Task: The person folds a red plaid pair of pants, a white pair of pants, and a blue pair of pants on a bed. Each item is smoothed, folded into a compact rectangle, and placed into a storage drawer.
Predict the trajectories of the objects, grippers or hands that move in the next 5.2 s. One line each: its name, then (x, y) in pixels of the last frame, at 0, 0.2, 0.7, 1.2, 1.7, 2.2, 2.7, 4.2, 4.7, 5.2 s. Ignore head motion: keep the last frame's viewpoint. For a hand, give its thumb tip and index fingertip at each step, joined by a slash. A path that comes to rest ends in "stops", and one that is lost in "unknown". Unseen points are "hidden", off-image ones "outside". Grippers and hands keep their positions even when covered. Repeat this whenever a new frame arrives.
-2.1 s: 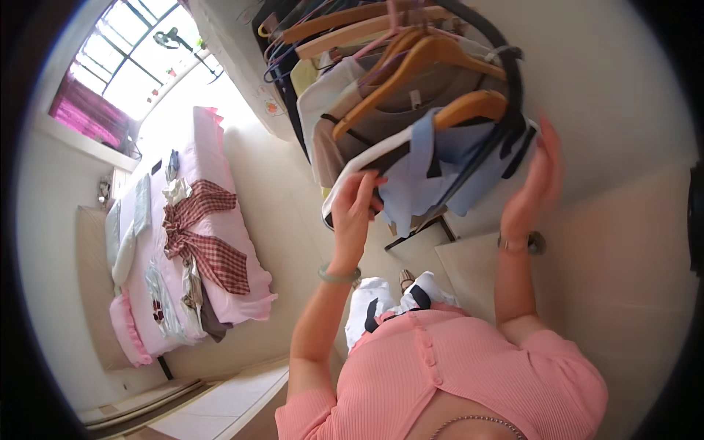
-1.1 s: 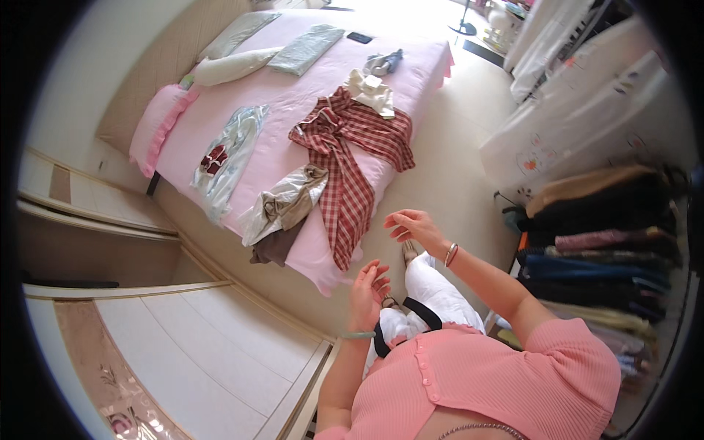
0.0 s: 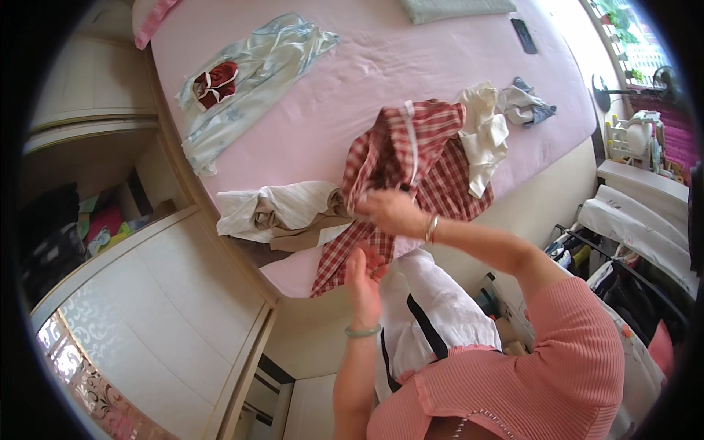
red plaid pants: (401, 176) (405, 214) (386, 293) (457, 358) (523, 310) (521, 303) (478, 288) (473, 316) (501, 329) (522, 318)
left hand: (358, 253)/(365, 245) (368, 260)/(373, 258) (436, 378)/(446, 377) (478, 419)/(473, 437) (544, 376)/(558, 371) (545, 379)/(551, 369) (346, 344)/(326, 332) (535, 390)/(538, 387) (517, 381)/(525, 385) (534, 382)/(547, 382)
right hand: (373, 220)/(361, 213) (382, 299)/(374, 282) (386, 335)/(374, 324) (476, 418)/(473, 411) (531, 369)/(537, 359) (538, 375)/(531, 363) (581, 301)/(569, 297) (463, 371)/(458, 364) (515, 383)/(516, 375) (525, 381)/(526, 368)

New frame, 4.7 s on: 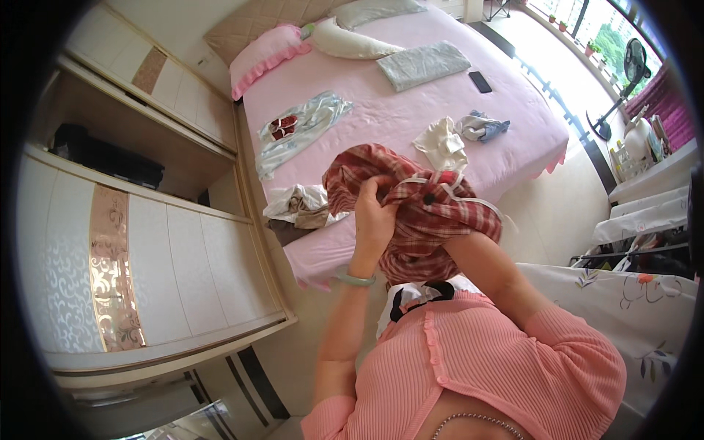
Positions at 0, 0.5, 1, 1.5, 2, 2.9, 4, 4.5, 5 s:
red plaid pants: (418, 214) (430, 196) (449, 210) (411, 200) (376, 219) (347, 205) (310, 239) (335, 253) (356, 254)
left hand: (397, 193)/(388, 174) (403, 179)/(402, 164) (451, 230)/(458, 207) (288, 187)/(295, 193) (338, 154)/(347, 167) (238, 224)/(225, 225) (222, 177)/(217, 166) (302, 200)/(297, 184) (338, 207)/(331, 186)
right hand: (401, 203)/(396, 190) (412, 202)/(406, 187) (412, 209)/(404, 193) (523, 177)/(507, 171) (436, 132)/(426, 117) (472, 71)/(448, 86) (311, 169)/(309, 162) (316, 183)/(326, 181) (328, 187)/(344, 177)

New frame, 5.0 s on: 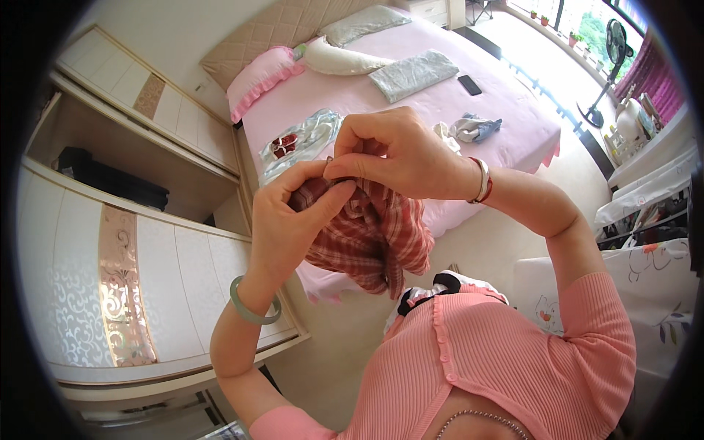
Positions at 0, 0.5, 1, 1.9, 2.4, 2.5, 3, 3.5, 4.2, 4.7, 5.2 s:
red plaid pants: (365, 233) (362, 232) (357, 233) (371, 226) (373, 226) (373, 223) (374, 214) (375, 217) (380, 232) (384, 251) (357, 228)
left hand: (346, 191)/(338, 175) (331, 185)/(318, 147) (315, 168)/(318, 162) (320, 171)/(339, 165) (350, 186)/(352, 161) (354, 183)/(352, 162) (356, 172)/(360, 166) (348, 175)/(342, 167) (347, 187)/(347, 182) (356, 210)/(347, 193) (296, 191)/(294, 178)
right hand: (336, 170)/(349, 162) (343, 168)/(346, 158) (359, 195)/(349, 185) (352, 171)/(350, 157) (362, 175)/(358, 159) (362, 172)/(360, 158) (366, 158)/(372, 155) (366, 170)/(372, 162) (375, 182)/(374, 175) (382, 204)/(381, 189) (382, 183)/(385, 169)

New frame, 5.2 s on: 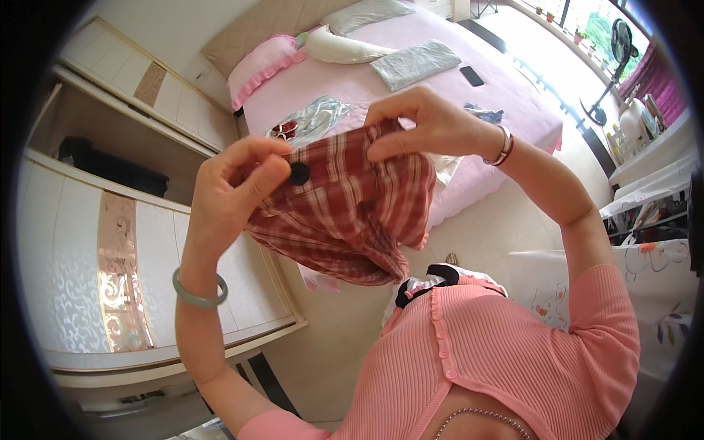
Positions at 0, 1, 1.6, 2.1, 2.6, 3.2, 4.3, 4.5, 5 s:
red plaid pants: (347, 203) (270, 201) (224, 231) (300, 157) (310, 90) (360, 107) (359, 57) (394, 130) (397, 168)
left hand: (286, 165)/(284, 154) (128, 123)/(150, 128) (49, 190)/(82, 162) (150, 168)/(137, 174) (161, 69)/(152, 85) (201, 15)/outside (271, 59)/(270, 42) (355, 183)/(359, 172) (400, 239)/(400, 237)
right hand: (372, 159)/(376, 145) (348, 140)/(312, 112) (278, 215)/(251, 209) (358, 22)/(352, 2) outside (461, 16)/outside (454, 17)/(442, 11) (469, 125)/(454, 120) (485, 205)/(482, 208)

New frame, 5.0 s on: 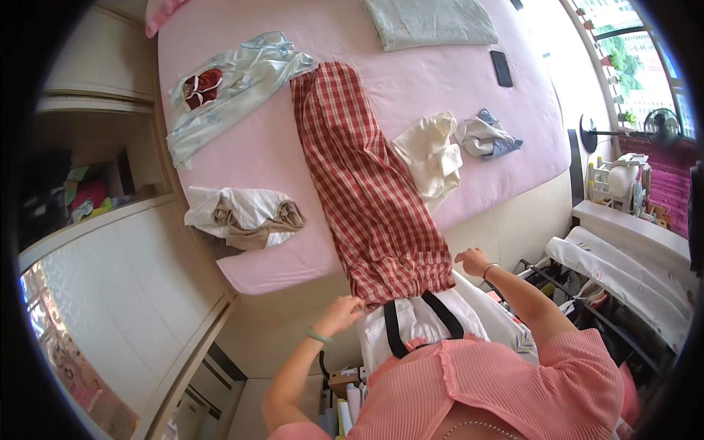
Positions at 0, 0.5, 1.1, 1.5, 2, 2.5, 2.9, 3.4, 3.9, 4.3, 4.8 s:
red plaid pants: (368, 192) (353, 164) (345, 157) (338, 146) (335, 138) (338, 136) (342, 141) (342, 141) (335, 132) (339, 129) (355, 157)
left hand: (360, 310)/(359, 303) (319, 148)/(306, 153) (319, 138)/(310, 133) (321, 157)/(319, 153) (299, 136)/(296, 132) (298, 113)/(296, 110) (302, 111)/(302, 107) (301, 102)/(298, 100) (321, 88)/(313, 84) (316, 109)/(312, 106) (333, 139)/(335, 134)
right hand: (460, 260)/(456, 259) (374, 131)/(378, 134) (347, 122)/(338, 110) (364, 136)/(360, 133) (384, 108)/(386, 105) (376, 88)/(372, 84) (324, 108)/(319, 97) (330, 95)/(326, 91) (343, 150)/(338, 144) (356, 181)/(349, 175) (350, 149)/(349, 140)

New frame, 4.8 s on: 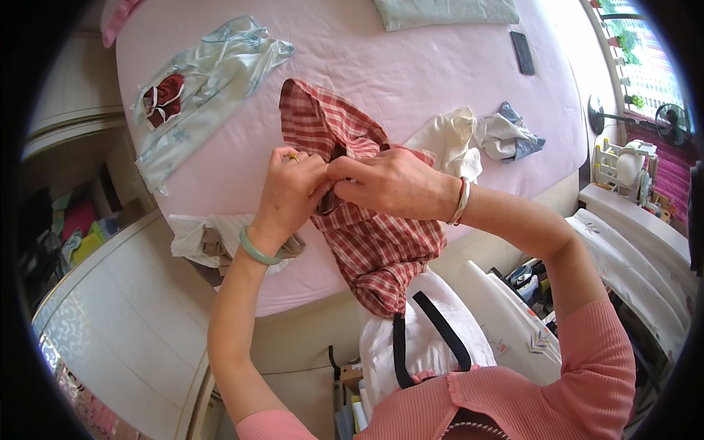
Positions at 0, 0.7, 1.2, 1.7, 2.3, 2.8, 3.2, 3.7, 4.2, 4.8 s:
red plaid pants: (365, 214) (340, 205) (371, 273) (483, 406) outside outside outside outside outside outside
left hand: (331, 178)/(333, 171) (276, 175)/(266, 166) (331, 205)/(338, 202) (441, 361)/(443, 349) outside outside outside outside outside outside
right hand: (357, 200)/(356, 189) (381, 217)/(378, 209) (402, 352)/(399, 350) (502, 432)/outside outside outside outside outside outside outside

